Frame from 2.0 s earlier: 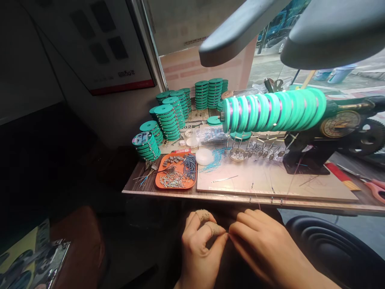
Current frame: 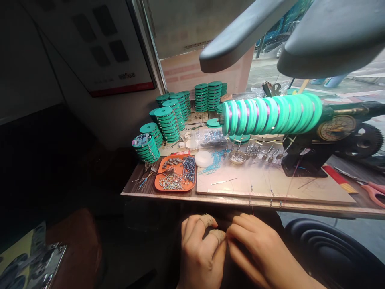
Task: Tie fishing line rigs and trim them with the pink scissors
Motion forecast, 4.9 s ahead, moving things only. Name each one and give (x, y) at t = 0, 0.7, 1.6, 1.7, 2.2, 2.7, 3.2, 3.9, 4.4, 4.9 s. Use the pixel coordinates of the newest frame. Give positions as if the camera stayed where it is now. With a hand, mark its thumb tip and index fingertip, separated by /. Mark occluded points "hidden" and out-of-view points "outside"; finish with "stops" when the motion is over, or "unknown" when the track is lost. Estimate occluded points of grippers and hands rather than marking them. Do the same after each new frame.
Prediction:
fishing line rig with thin blue sleeve: hidden hidden hidden hidden (227, 233) (227, 236) (229, 236) (228, 239) (225, 235) (217, 225)
left hand: (216, 234)/(225, 239) (217, 234)/(226, 236) (216, 231)/(220, 236) (215, 230)/(220, 236) (219, 231)/(223, 236) (221, 237)/(226, 240) (222, 236)/(226, 239) (221, 236)/(226, 242) (214, 232)/(217, 238) (191, 205)/(194, 202)
right hand: (233, 237)/(233, 251) (232, 234)/(231, 245) (232, 228)/(236, 246) (233, 226)/(236, 246) (233, 228)/(231, 238) (235, 231)/(233, 245) (236, 231)/(233, 245) (234, 232)/(233, 249) (236, 231)/(233, 240) (229, 225)/(228, 235)

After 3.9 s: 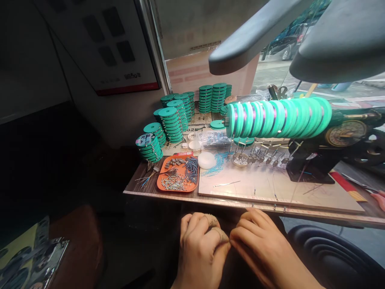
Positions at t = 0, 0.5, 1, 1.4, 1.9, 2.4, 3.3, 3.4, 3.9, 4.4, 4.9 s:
fishing line rig with thin blue sleeve: (230, 242) (227, 237) (220, 227) (218, 222) (235, 210) (228, 215) (226, 215) (226, 210) (221, 196) (221, 196) hidden
left hand: (223, 238)/(228, 244) (216, 234)/(219, 240) (193, 206)/(196, 203) (188, 184)/(190, 187) (200, 193)/(200, 199) (222, 212)/(210, 204) (217, 219)/(221, 207) (219, 217)/(227, 205) (213, 220)/(215, 195) (213, 223)/(215, 195) (208, 222)/(214, 193)
right hand: (236, 235)/(235, 252) (239, 234)/(235, 242) (231, 228)/(230, 238) (229, 224)/(230, 233) (247, 206)/(251, 218) (239, 220)/(239, 226) (232, 216)/(228, 221) (233, 212)/(229, 218) (226, 193)/(229, 203) (224, 193)/(227, 203) (254, 193)/(261, 202)

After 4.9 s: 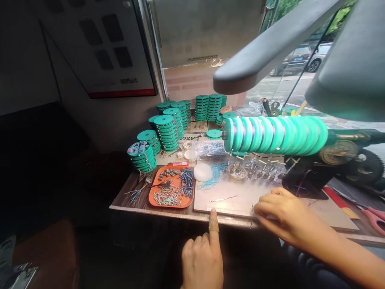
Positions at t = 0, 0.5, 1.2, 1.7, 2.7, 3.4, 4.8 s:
fishing line rig with thin blue sleeve: hidden hidden (259, 218) (246, 221) (248, 228) (247, 228) (234, 226)
left hand: (206, 243)/(213, 210) (204, 238)/(213, 208) (250, 245)/(251, 245) (246, 219)/(245, 218) (250, 228)/(237, 211) (251, 231)/(248, 242) (238, 228)/(241, 242)
right hand: (255, 212)/(262, 222) (262, 210)/(272, 223) (263, 215)/(269, 228) (246, 222)/(248, 234) (249, 224)/(252, 238) (251, 226)/(249, 236) (236, 219)/(233, 231)

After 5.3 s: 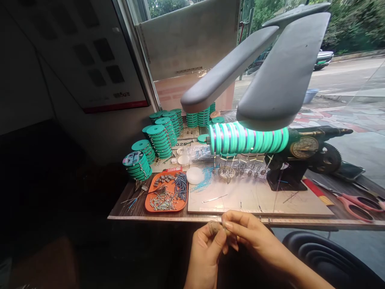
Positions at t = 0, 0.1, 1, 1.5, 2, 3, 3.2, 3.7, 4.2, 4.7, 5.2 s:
fishing line rig with thin blue sleeve: (223, 226) (223, 226) (226, 230) (233, 231) (266, 234) (264, 228) (254, 221) (269, 233) (277, 241) (249, 223) (261, 229)
left hand: (225, 226)/(230, 247) (228, 227)/(232, 248) (231, 232)/(237, 247) (236, 236)/(236, 240) (268, 238)/(264, 241) (265, 230)/(269, 236) (260, 225)/(260, 225) (276, 241)/(271, 239) (279, 239)/(275, 245) (252, 218)/(253, 230) (257, 224)/(270, 223)
right hand: (223, 222)/(224, 231) (223, 224)/(225, 232) (225, 226)/(227, 232) (280, 233)/(279, 232) unknown

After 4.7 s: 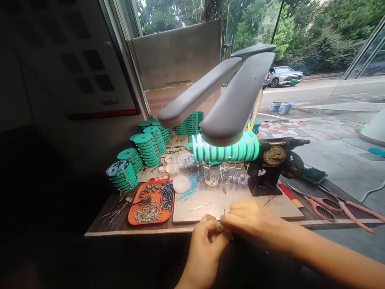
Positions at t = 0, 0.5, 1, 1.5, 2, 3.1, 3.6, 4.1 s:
fishing line rig with thin blue sleeve: (229, 232) (241, 238) (253, 244) (267, 247) (242, 233) (258, 243) (278, 247) hidden
left hand: (232, 227)/(233, 240) (236, 233)/(248, 231) (259, 242)/(252, 249) (269, 248)/(263, 250) (246, 236)/(245, 238) (256, 240)/(256, 249) (284, 249)/(276, 249) (242, 239)/(246, 247)
right hand: (227, 220)/(232, 234) (224, 206)/(226, 216) (253, 249)/(250, 252) (276, 252)/(270, 265) (236, 223)/(244, 234) (263, 221)/(253, 222) (286, 256)/(279, 262) (242, 244)/(240, 257)

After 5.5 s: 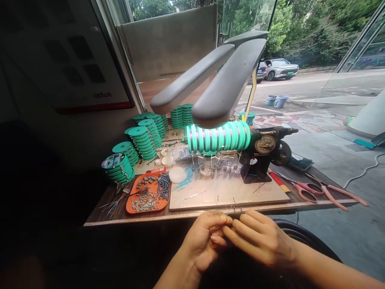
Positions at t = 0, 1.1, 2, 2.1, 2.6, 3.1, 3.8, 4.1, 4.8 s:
fishing line rig with thin blue sleeve: (230, 219) (223, 215) (219, 214) (219, 213) (219, 213) (219, 213) (219, 212) (224, 219) hidden
left hand: (230, 220)/(227, 221) (224, 217)/(220, 221) (221, 213)/(218, 218) (221, 213)/(215, 219) (211, 217)/(222, 214) (221, 214)/(214, 218) (218, 213)/(220, 221) (226, 217)/(222, 224) (210, 220)/(220, 215)
right hand: (236, 237)/(226, 233) (225, 216)/(218, 219) (223, 214)/(218, 218) (228, 233)/(222, 232) (195, 191)/(199, 197) (221, 239)/(220, 242) (230, 209)/(231, 215) (225, 221)/(225, 232) (204, 199)/(209, 205)

